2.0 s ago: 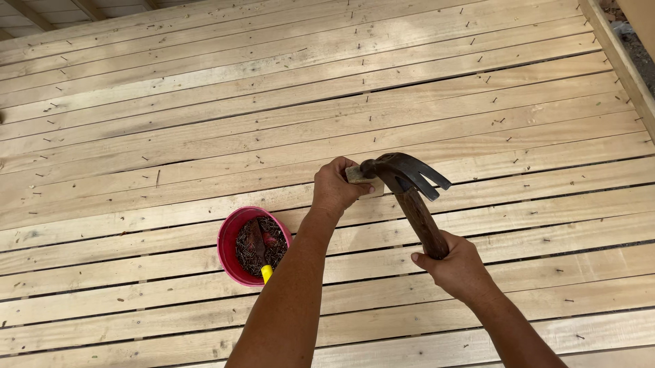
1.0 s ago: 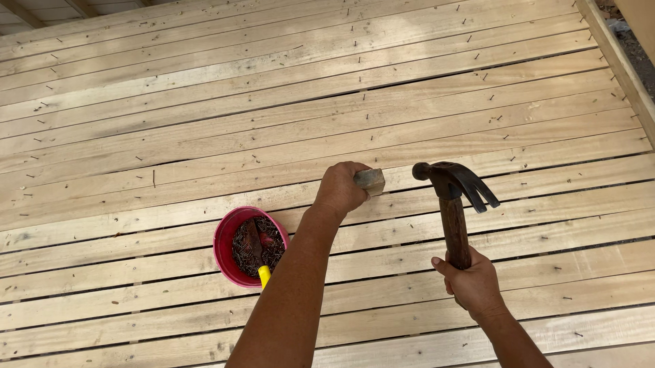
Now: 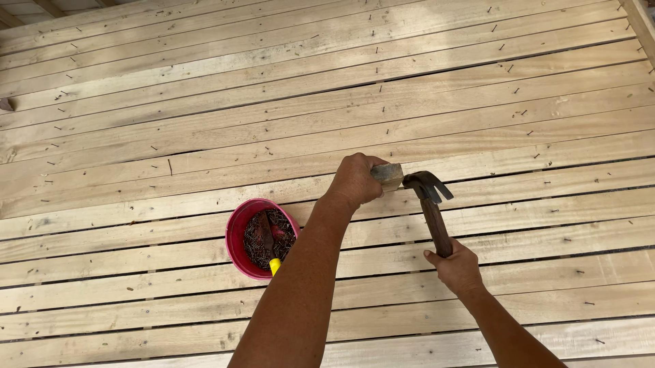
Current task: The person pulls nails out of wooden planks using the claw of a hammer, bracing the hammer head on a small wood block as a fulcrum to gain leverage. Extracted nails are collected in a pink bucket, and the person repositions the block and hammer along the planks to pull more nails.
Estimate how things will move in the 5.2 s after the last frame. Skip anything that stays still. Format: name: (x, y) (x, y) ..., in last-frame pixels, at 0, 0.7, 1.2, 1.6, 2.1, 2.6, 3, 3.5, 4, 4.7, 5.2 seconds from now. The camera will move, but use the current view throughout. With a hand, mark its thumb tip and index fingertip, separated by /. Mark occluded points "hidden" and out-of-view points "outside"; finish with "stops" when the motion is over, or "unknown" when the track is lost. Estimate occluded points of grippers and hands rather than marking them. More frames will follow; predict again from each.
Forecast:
claw hammer with wooden handle: (431, 211) (434, 223) (443, 204) (433, 233) (433, 233) (433, 219) (445, 154) (416, 178) (425, 170) (412, 173) (415, 180)
small wood block: (387, 178) (388, 177) (387, 177) (380, 170) (359, 162) (376, 150) (371, 149) (366, 150) (374, 150) (370, 152) (368, 153)
left hand: (380, 197)/(387, 169) (382, 198)/(388, 169) (381, 197)/(386, 170) (377, 189)/(379, 162) (362, 180)/(359, 156) (377, 166)/(371, 143) (377, 162)/(369, 142) (379, 163)/(370, 145) stops
right hand: (425, 254)/(434, 260) (425, 261)/(433, 257) (429, 238)/(436, 239) (437, 273)/(443, 266) (436, 274)/(442, 269) (424, 256)/(437, 258) (419, 209)/(434, 215) (417, 233)/(426, 226) (417, 222)/(427, 219) (411, 226)/(421, 215) (415, 229)/(423, 223)

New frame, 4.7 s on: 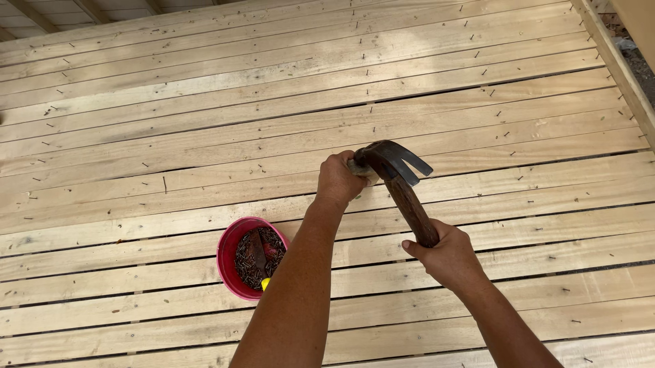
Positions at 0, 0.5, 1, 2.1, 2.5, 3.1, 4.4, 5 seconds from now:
claw hammer with wooden handle: (402, 192) (406, 199) (410, 191) (438, 224) (432, 214) (426, 206) (435, 192) (426, 199)
small wood block: (361, 171) (360, 171) (366, 170) (382, 172) (383, 177) (387, 189) (386, 184) (380, 177)
left hand: (370, 185)/(363, 163) (372, 183)/(365, 163) (371, 184)/(362, 161) (376, 186)/(379, 175) (378, 190)/(380, 175) (376, 204)/(384, 189) (377, 199)/(382, 180) (369, 192)/(374, 175)
right hand: (402, 244)/(412, 233) (406, 248)/(414, 241) (401, 242)/(416, 248) (428, 267)/(440, 273) (425, 257)/(434, 258) (420, 248)/(431, 252) (415, 224)/(423, 231) (413, 232)/(420, 235)

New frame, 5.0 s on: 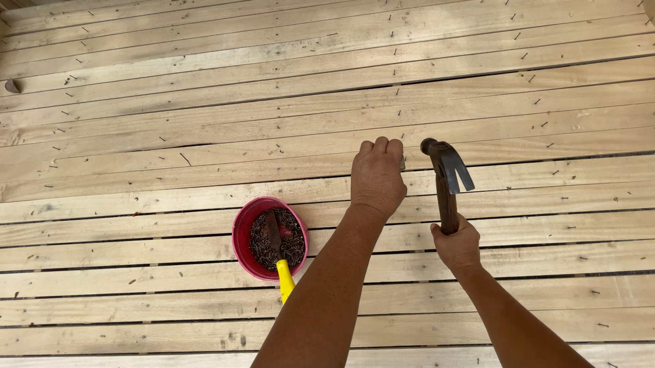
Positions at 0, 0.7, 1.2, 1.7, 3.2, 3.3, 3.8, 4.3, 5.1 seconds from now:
claw hammer with wooden handle: (446, 189) (448, 245) (453, 255) (456, 260) (397, 240) (392, 236) (378, 232) (366, 221) (363, 215)
small wood block: (401, 164) (423, 177) (382, 170) (366, 161) (340, 177) (313, 166) (265, 154) (274, 149) (287, 149)
left hand: (389, 178)/(395, 161) (413, 188)/(414, 173) (379, 179)/(379, 172) (348, 163)/(354, 155) (325, 191)/(333, 179) (296, 182)/(307, 163) (252, 154)/(261, 150) (263, 145)/(264, 139) (284, 150)/(275, 151)
right hand: (430, 222)/(437, 226) (442, 281)/(449, 284) (444, 294)/(452, 296) (447, 299)/(454, 300) (393, 277)/(403, 280) (385, 272)/(396, 273) (374, 270)/(384, 268) (364, 257)/(373, 257) (360, 251)/(368, 249)

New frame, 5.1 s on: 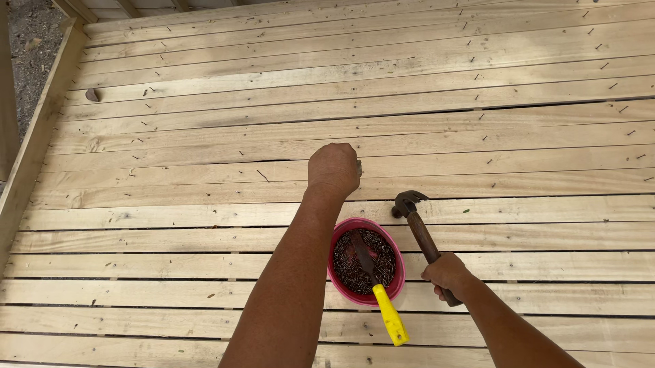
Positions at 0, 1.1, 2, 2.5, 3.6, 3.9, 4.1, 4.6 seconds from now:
claw hammer with wooden handle: (423, 237) (424, 243) (423, 240) (422, 236) (433, 241) (431, 242) (426, 244) (416, 206)
small wood block: (358, 168) (373, 148) (384, 150) (387, 152) (391, 111) (367, 123) (344, 120) (343, 123)
left hand: (355, 169)/(345, 169) (371, 149)/(361, 150) (384, 141)/(381, 135) (388, 144)/(388, 137) (391, 110)/(382, 109) (374, 106)/(366, 106) (341, 110)/(340, 93) (329, 122)/(334, 97)
right hand: (420, 274)/(428, 273) (430, 280)/(436, 283) (428, 274)/(432, 284) (426, 275)/(427, 280) (433, 279)/(437, 278) (432, 281)/(434, 283) (430, 280)/(435, 272) (418, 240)/(421, 238)

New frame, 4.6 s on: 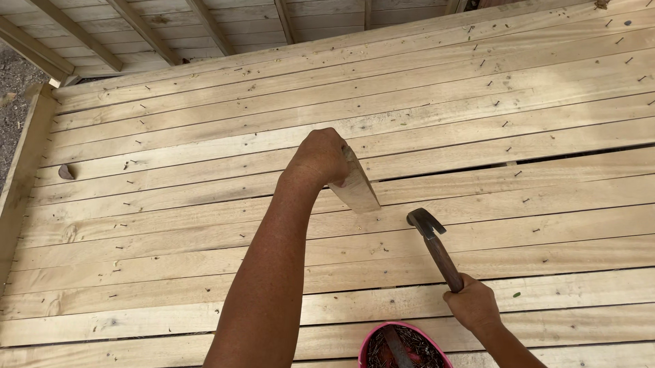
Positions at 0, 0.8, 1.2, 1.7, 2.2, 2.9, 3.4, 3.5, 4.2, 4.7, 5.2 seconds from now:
claw hammer with wooden handle: (440, 255) (442, 259) (443, 252) (443, 234) (439, 226) (409, 137) (416, 159) (414, 160) (413, 127) (417, 151) (431, 141)
small wood block: (355, 185) (351, 188) (351, 188) (368, 181) (356, 175) (331, 170) (352, 173) (351, 173) (352, 174) (354, 178) (357, 178)
left hand: (339, 186)/(342, 155) (328, 181)/(340, 168) (326, 182)/(335, 172) (369, 161)/(358, 156) (356, 181)/(347, 149) (340, 171)/(332, 153) (360, 174)/(353, 154) (359, 173)/(352, 152) (359, 176)/(352, 155) (361, 183)/(354, 162) (362, 185)/(357, 166)
right hand: (447, 296)/(450, 291) (452, 300)/(450, 297) (452, 293)/(451, 291) (460, 273)/(460, 266) (436, 258)/(450, 259) (410, 200)/(433, 204) (416, 217)/(431, 215) (414, 218)/(430, 220) (403, 201)/(428, 208) (417, 223)/(439, 227) (421, 220)/(440, 219)

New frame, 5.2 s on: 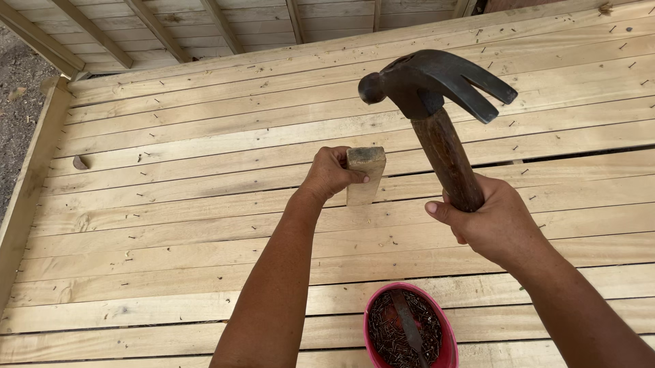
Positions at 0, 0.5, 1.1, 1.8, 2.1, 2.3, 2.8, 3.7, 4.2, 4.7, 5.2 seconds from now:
claw hammer with wooden handle: (440, 138) (454, 167) (435, 224) (435, 228) (435, 227) (435, 227) (434, 229) (437, 229) (436, 233) (432, 226) (434, 237)
small wood block: (365, 175) (369, 177) (388, 185) (391, 194) (394, 213) (377, 216) (368, 254) (348, 175) (379, 187) (383, 166) (366, 181)
left hand: (370, 181)/(365, 163) (376, 183)/(368, 153) (376, 202)/(374, 188) (375, 210)/(377, 201) (381, 228)/(382, 218) (383, 243)/(384, 232) (381, 306)/(386, 274) (348, 174)/(348, 152) (364, 203)/(370, 188) (381, 178)/(375, 168) (361, 187)/(363, 166)
right hand: (429, 214)/(447, 214) (436, 217)/(451, 223) (431, 260)/(444, 258) (432, 262)/(444, 260) (432, 262)/(443, 260) (431, 263)/(442, 261) (433, 263)/(443, 262) (437, 266)/(447, 262) (432, 268)/(443, 266) (426, 262)/(438, 263) (430, 270)/(443, 270)

